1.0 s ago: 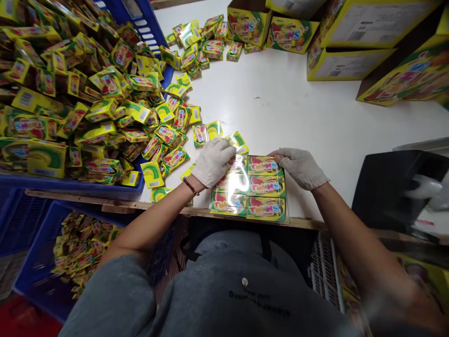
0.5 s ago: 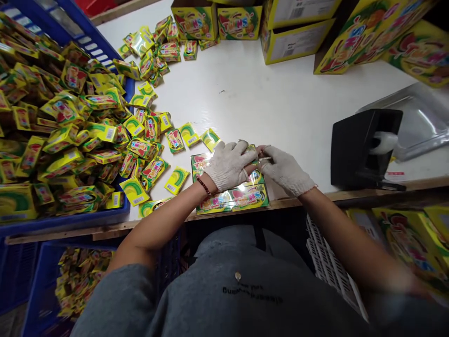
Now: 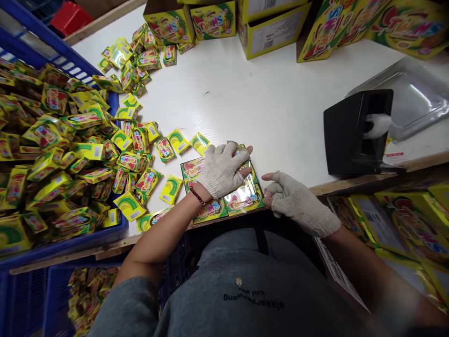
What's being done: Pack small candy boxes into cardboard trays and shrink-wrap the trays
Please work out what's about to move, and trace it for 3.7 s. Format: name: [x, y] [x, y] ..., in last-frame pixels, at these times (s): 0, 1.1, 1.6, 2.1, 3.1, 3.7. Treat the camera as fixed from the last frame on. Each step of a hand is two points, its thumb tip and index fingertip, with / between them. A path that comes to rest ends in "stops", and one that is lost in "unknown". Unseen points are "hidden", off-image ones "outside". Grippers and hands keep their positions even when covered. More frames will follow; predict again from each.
filled candy tray with clear cover: [223, 187] [219, 182] [218, 182] [222, 185] [226, 185] [233, 147]
strip of clear tape: hidden [389, 163] [372, 183] [354, 204] hidden hidden
left hand: [249, 169]/[249, 150] [260, 185]/[253, 155] [261, 185]/[253, 155] [264, 191]/[255, 157] [253, 172]/[257, 154] [237, 185]/[241, 184]
right hand: [260, 203]/[260, 185] [400, 157]/[382, 163] unknown

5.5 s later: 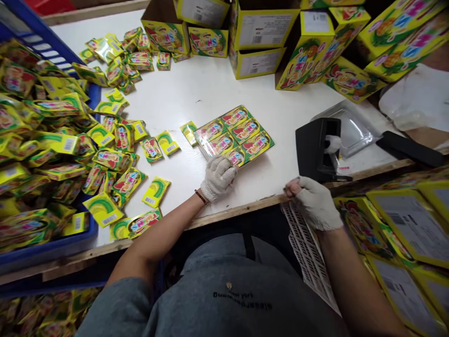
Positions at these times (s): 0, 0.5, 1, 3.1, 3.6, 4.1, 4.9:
filled candy tray with clear cover: [234, 140] [234, 142] [234, 140] [239, 133] [240, 135] [240, 135] [236, 137]
left hand: [233, 170]/[232, 174] [236, 177]/[241, 170] [243, 168]/[241, 168] [237, 166]/[238, 168] [238, 165]/[239, 170] [239, 171]/[246, 164] [227, 134]/[221, 132]

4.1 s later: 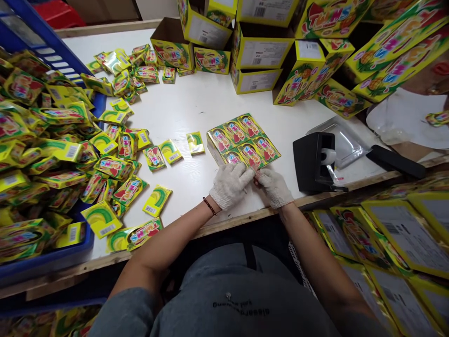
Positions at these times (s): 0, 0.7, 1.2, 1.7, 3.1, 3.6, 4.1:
filled candy tray with clear cover: [243, 145] [241, 147] [241, 144] outside hidden hidden hidden
open yellow cardboard tray: [328, 68] [328, 68] [328, 68] hidden [322, 58] [282, 123] [245, 182]
left hand: [243, 180]/[250, 173] [233, 144]/[226, 142] unknown
right hand: [253, 169]/[258, 184] [276, 153]/[274, 165] [259, 160]/[257, 153] outside/[435, 176] [295, 70]/[320, 48] unknown

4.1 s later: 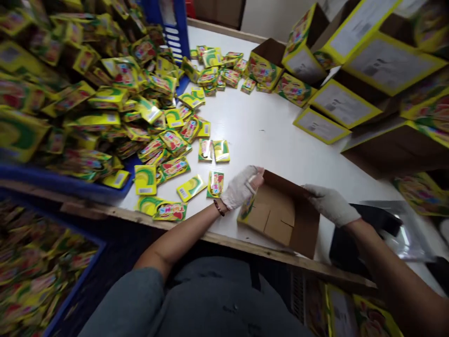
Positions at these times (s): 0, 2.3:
open yellow cardboard tray: [279, 212] [269, 219]
small yellow candy box: [215, 184] [244, 213]
left hand: [260, 177]/[264, 174] [171, 216]/[173, 205]
right hand: [306, 192]/[301, 191] [242, 207]/[242, 209]

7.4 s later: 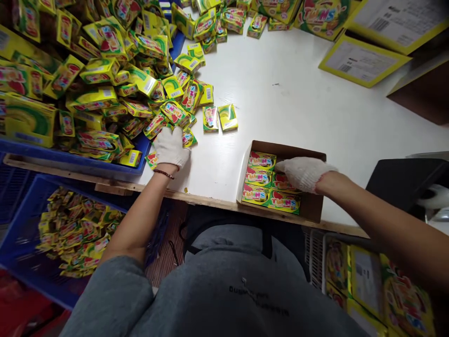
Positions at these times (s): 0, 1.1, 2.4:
bunch of small candy boxes: [181, 139] [288, 158] [299, 157]
left hand: [195, 145]/[184, 138] [279, 159]/[283, 152] [268, 169]/[272, 161]
right hand: [278, 175]/[282, 176] [308, 152]/[292, 145] [313, 152]/[308, 156]

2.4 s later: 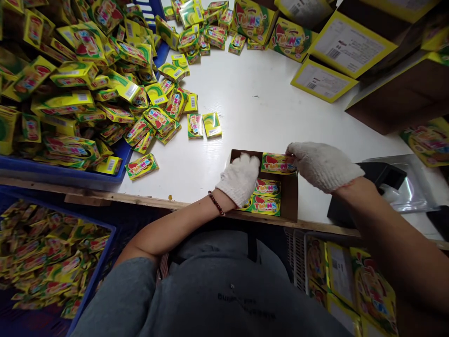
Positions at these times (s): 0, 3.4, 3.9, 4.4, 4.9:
pair of small candy boxes: [203, 125] [207, 131] [205, 138] [236, 198] hidden
left hand: [251, 176]/[255, 167] [197, 142]/[188, 125] [200, 134]/[197, 120] [229, 182]/[235, 165] [159, 179]/[157, 165]
right hand: [290, 159]/[286, 162] [201, 130]/[206, 126] [215, 140]/[211, 138] [246, 196]/[243, 195] [242, 198]/[237, 191]

